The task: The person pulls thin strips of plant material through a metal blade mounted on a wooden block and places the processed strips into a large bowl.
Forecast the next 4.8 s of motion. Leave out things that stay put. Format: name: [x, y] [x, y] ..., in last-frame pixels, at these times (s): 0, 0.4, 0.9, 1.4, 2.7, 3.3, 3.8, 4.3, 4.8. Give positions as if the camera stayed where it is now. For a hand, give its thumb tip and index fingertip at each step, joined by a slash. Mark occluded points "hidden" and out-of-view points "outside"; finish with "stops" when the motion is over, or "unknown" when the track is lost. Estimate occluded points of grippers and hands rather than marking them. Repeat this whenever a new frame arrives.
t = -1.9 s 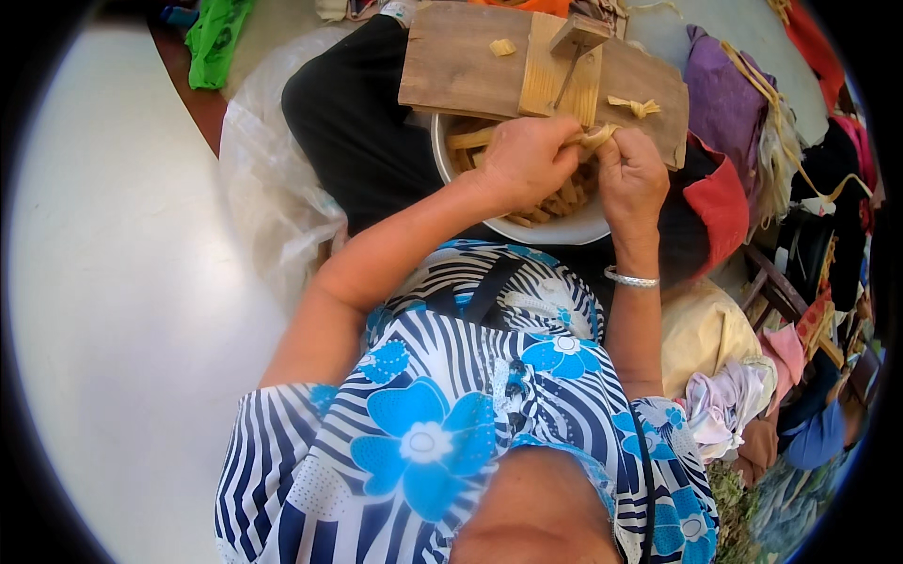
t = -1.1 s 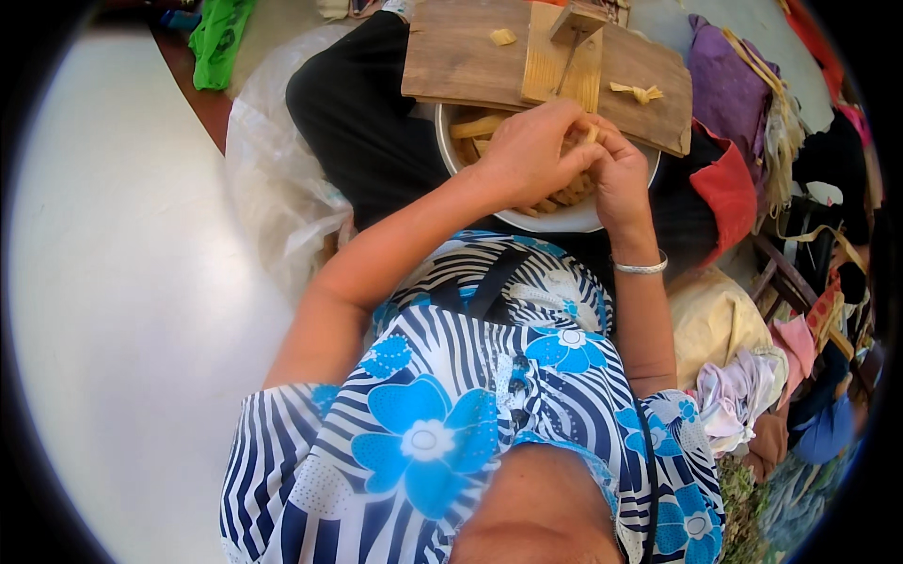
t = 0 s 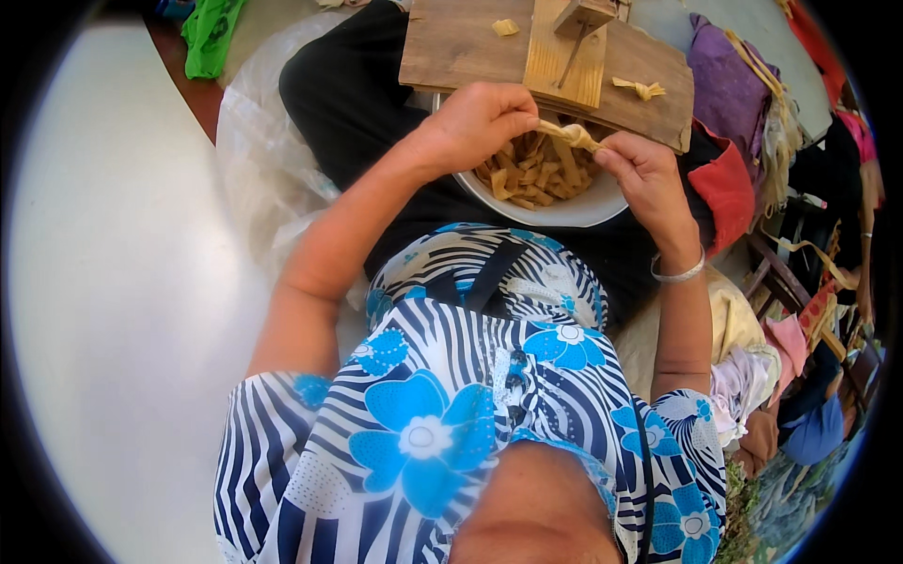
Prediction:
long pale yellow strip: [567, 134] [568, 123] [567, 84] [533, 52] [588, 244] [603, 114] [581, 141] [576, 127] [587, 119]
left hand: [535, 127]/[528, 128] [551, 114]/[546, 127] [535, 77]/[539, 81] [512, 44]/[505, 41] [638, 151]/[618, 136] [593, 143]/[603, 140] [574, 149]/[588, 128] [542, 129]/[543, 135] [569, 132]/[575, 125]
right hand: [600, 156]/[602, 158] [593, 114]/[582, 104] [603, 92]/[597, 91] [606, 89]/[603, 82] [576, 206]/[584, 210] [605, 111]/[603, 99] [578, 136]/[562, 128] [612, 117]/[612, 106] [593, 130]/[597, 114]

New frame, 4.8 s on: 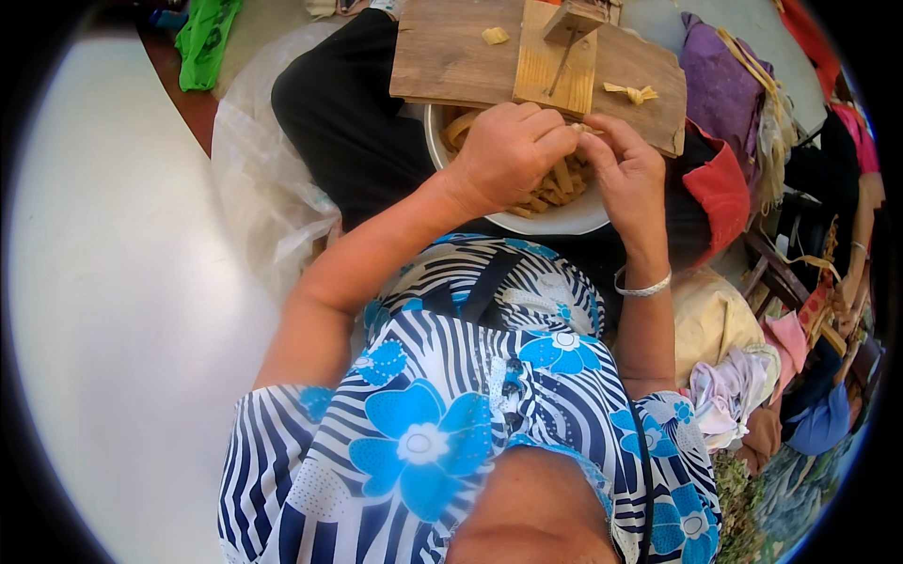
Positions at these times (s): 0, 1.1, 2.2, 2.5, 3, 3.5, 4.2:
long pale yellow strip: [580, 130] [575, 129] [563, 113] [562, 70] [563, 97] [582, 99] [608, 103]
left hand: [562, 144]/[567, 137] [567, 139]/[560, 163] [537, 103]/[538, 119] [531, 52]/[532, 66] [544, 89]/[541, 101] [638, 172]/[598, 159] [604, 130]/[615, 120]
right hand: [586, 140]/[590, 124] [581, 146]/[581, 127] [596, 126]/[590, 112] [601, 79]/[594, 72] [585, 89]/[588, 81] [612, 145]/[614, 153] [609, 102]/[605, 80]

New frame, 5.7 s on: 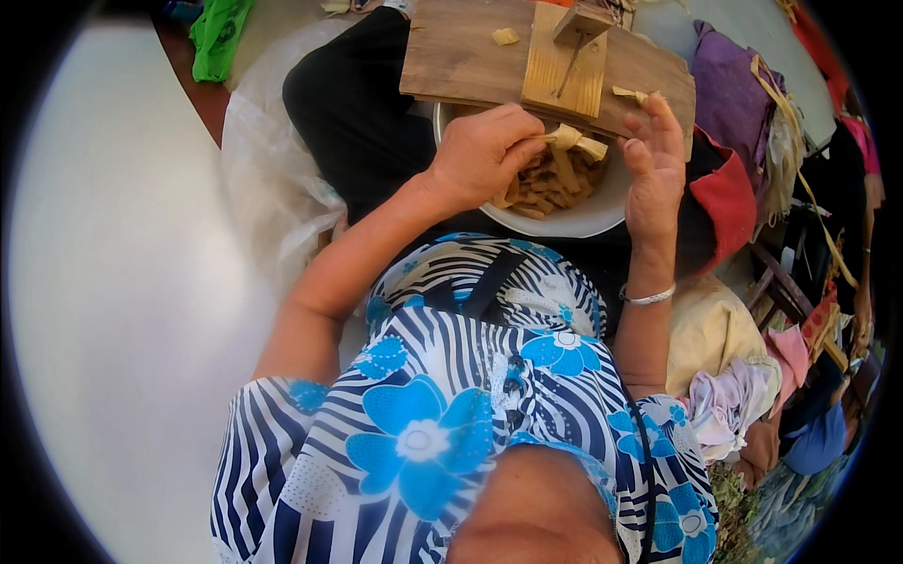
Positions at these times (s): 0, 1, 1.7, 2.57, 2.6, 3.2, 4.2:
long pale yellow strip: [567, 138] [572, 80] [559, 90] [756, 193] [787, 220] [652, 107] [601, 179]
left hand: [540, 142]/[536, 137] [545, 71]/[545, 83] [538, 80]/[531, 84] unknown
right hand: [631, 132]/[649, 98] [607, 86]/[600, 85] [599, 98]/[600, 85] [768, 199]/[701, 149] [791, 257]/[727, 190] [648, 107]/[649, 77] [595, 176]/[584, 161]

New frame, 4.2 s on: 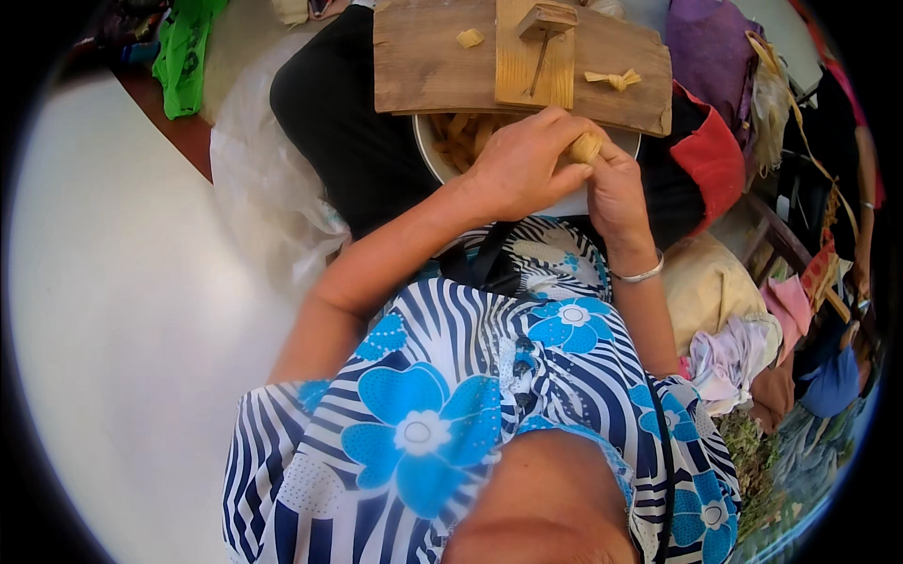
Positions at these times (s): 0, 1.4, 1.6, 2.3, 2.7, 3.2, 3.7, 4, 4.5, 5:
long pale yellow strip: [584, 147] [542, 83] [537, 65] [560, 144] [698, 396] [588, 93] [575, 129] [583, 107] [568, 118] [558, 90]
left hand: [583, 161]/[588, 138] [509, 74]/[517, 76] [507, 61]/[510, 61] [525, 135]/[516, 146] [676, 360]/[677, 331] [575, 119]/[572, 124] [571, 140]/[579, 118] [572, 112]/[563, 117] [530, 122]/[529, 117] [521, 80]/[523, 91]
right hand: [578, 144]/[565, 130] [583, 85]/[576, 84] [576, 70]/[571, 70] [586, 110]/[595, 119] [719, 373]/[641, 355] [595, 92]/[591, 70] [574, 124]/[553, 116] [587, 118]/[583, 105] [592, 98]/[579, 81] [603, 97]/[591, 88]

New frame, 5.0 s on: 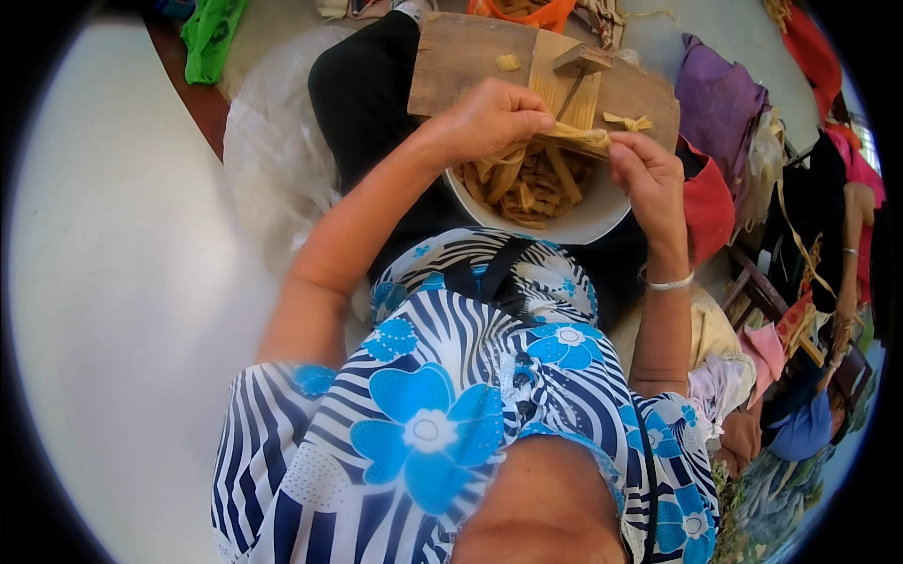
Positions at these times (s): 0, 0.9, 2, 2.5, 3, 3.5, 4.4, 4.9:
long pale yellow strip: [576, 135] [577, 127] [586, 141] [588, 157] [560, 163] [580, 148] [574, 150] [509, 161]
left hand: [545, 122]/[544, 132] [573, 147]/[574, 155] [573, 159]/[565, 164] [578, 168]/[580, 153] [531, 166]/[524, 168] [560, 147]/[559, 140] [573, 162]/[574, 171] [646, 364]/[607, 329]
right hand: [614, 147]/[604, 137] [592, 132]/[594, 122] [591, 143]/[591, 130] [573, 160]/[563, 153] [589, 170]/[592, 150] [598, 147]/[592, 146] [580, 139]/[583, 139] [570, 280]/[569, 268]

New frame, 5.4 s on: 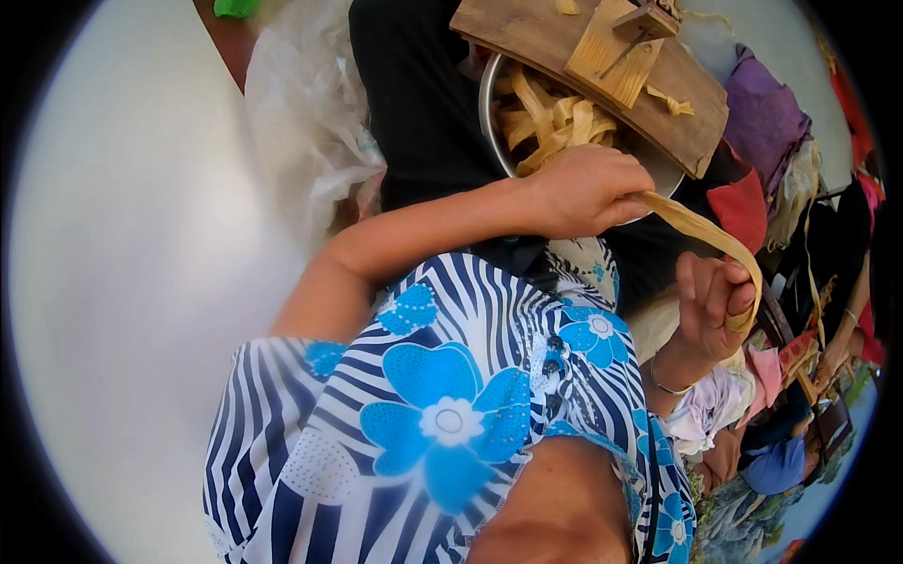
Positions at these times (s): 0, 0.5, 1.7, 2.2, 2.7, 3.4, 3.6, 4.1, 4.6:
long pale yellow strip: [701, 228] [747, 390] [685, 165] [655, 112] [635, 133] [605, 145] [629, 130] [643, 91] [617, 71]
left hand: [640, 214]/[644, 196] [705, 306]/[698, 280] [655, 130]/[661, 152] [632, 133]/[634, 136] [626, 146]/[637, 129] [579, 144]/[568, 157] [606, 136]/[597, 129] [599, 72]/[603, 76] [588, 44]/[585, 43]
right hand: [756, 299]/[731, 276] [763, 457]/[755, 433] [675, 148]/[650, 128] [649, 113]/[651, 90] [626, 131]/[613, 116] [727, 133]/[720, 120] [662, 135]/[653, 127] [678, 120]/[673, 129] [654, 99]/[650, 100]

